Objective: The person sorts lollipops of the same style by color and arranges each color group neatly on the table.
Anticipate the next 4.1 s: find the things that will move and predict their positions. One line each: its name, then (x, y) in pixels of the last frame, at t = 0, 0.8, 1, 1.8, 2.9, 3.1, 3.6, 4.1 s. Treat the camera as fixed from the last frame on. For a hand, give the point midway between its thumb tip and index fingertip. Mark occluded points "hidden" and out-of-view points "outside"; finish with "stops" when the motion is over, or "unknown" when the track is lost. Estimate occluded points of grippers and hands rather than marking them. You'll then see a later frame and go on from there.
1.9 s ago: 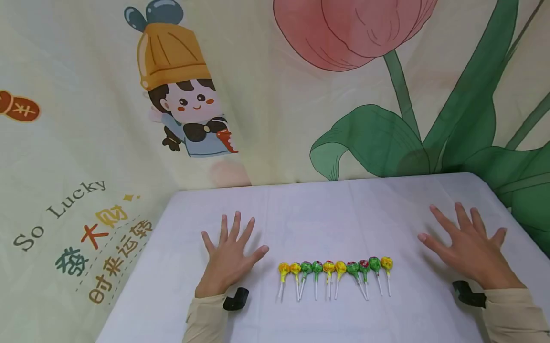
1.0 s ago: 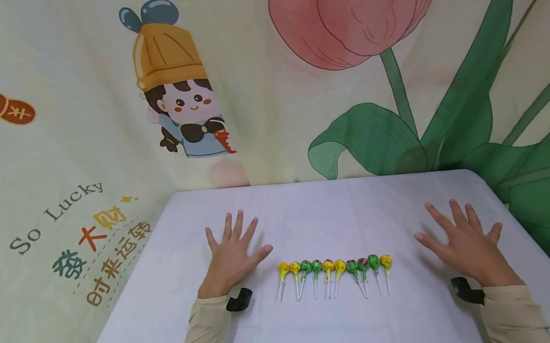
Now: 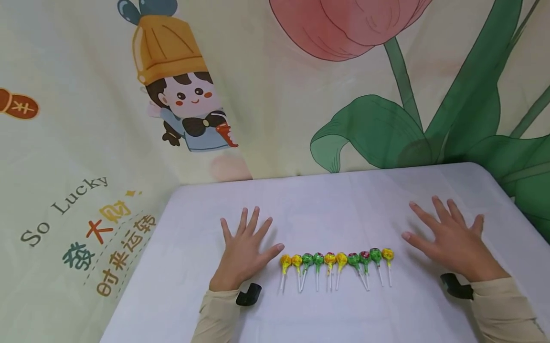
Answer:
left hand: (263, 231) (270, 239) (273, 241) (273, 247) (273, 253) (273, 254) (274, 256) (275, 251)
right hand: (389, 218) (376, 229) (374, 231) (371, 242) (370, 246) (368, 247) (368, 250) (367, 245)

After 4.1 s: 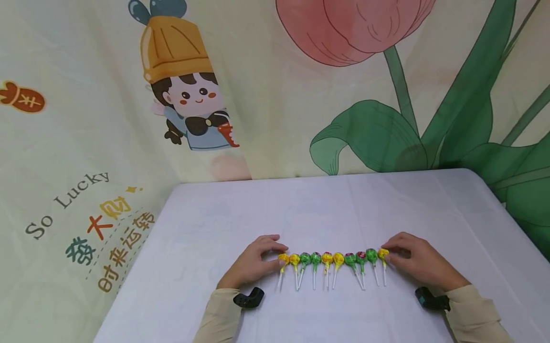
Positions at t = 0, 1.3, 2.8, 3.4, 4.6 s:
yellow lollipop: (384, 259) (386, 253) (377, 236) (372, 221) (352, 211)
right hand: (365, 251) (368, 244) (359, 229) (355, 214) (335, 204)

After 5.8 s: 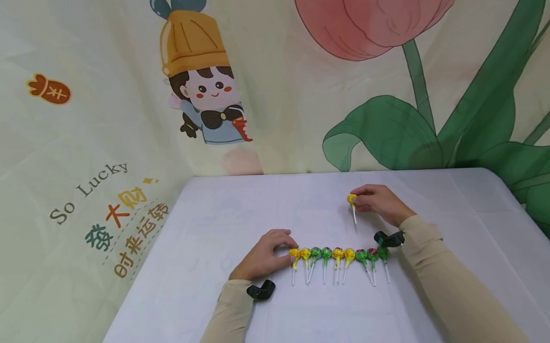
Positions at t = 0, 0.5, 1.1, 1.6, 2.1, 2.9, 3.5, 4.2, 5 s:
yellow lollipop: (352, 204) (344, 203) (337, 205) stops
right hand: (336, 197) (329, 197) (322, 199) (320, 198) (318, 197) (316, 198) (317, 199) (319, 199) (323, 197)

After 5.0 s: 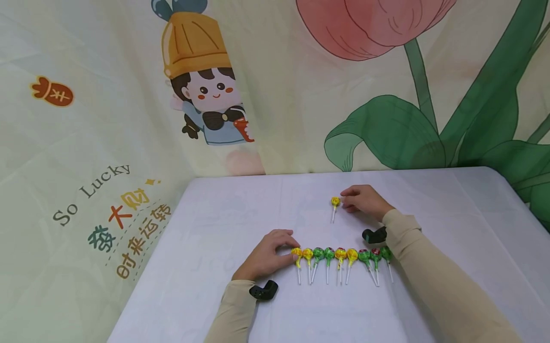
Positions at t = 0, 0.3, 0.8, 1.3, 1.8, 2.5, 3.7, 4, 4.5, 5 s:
yellow lollipop: (297, 258) (297, 258) (297, 258) (297, 258) (296, 257) (295, 254) (295, 252) (295, 250) (296, 244) (298, 238)
left hand: (283, 250) (283, 249) (285, 246) (283, 249) (283, 249) (281, 245) (281, 243) (281, 242) (282, 234) (284, 229)
right hand: (325, 197) (330, 197) (339, 203) (341, 215) (338, 226) (337, 244) (335, 253) stops

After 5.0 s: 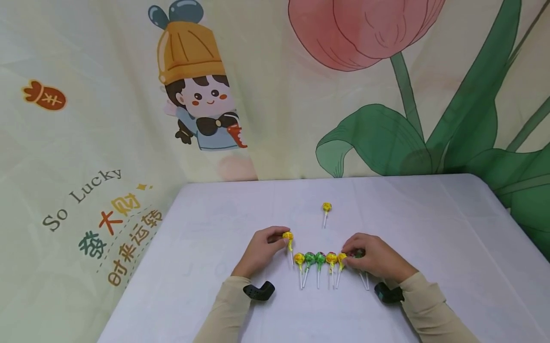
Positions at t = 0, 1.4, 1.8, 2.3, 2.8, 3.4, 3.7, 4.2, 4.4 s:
yellow lollipop: (290, 242) (299, 224) (304, 222) (303, 217) (306, 213) (311, 211) (312, 210) stops
left hand: (276, 234) (285, 216) (290, 216) (289, 209) (292, 207) (297, 205) stops

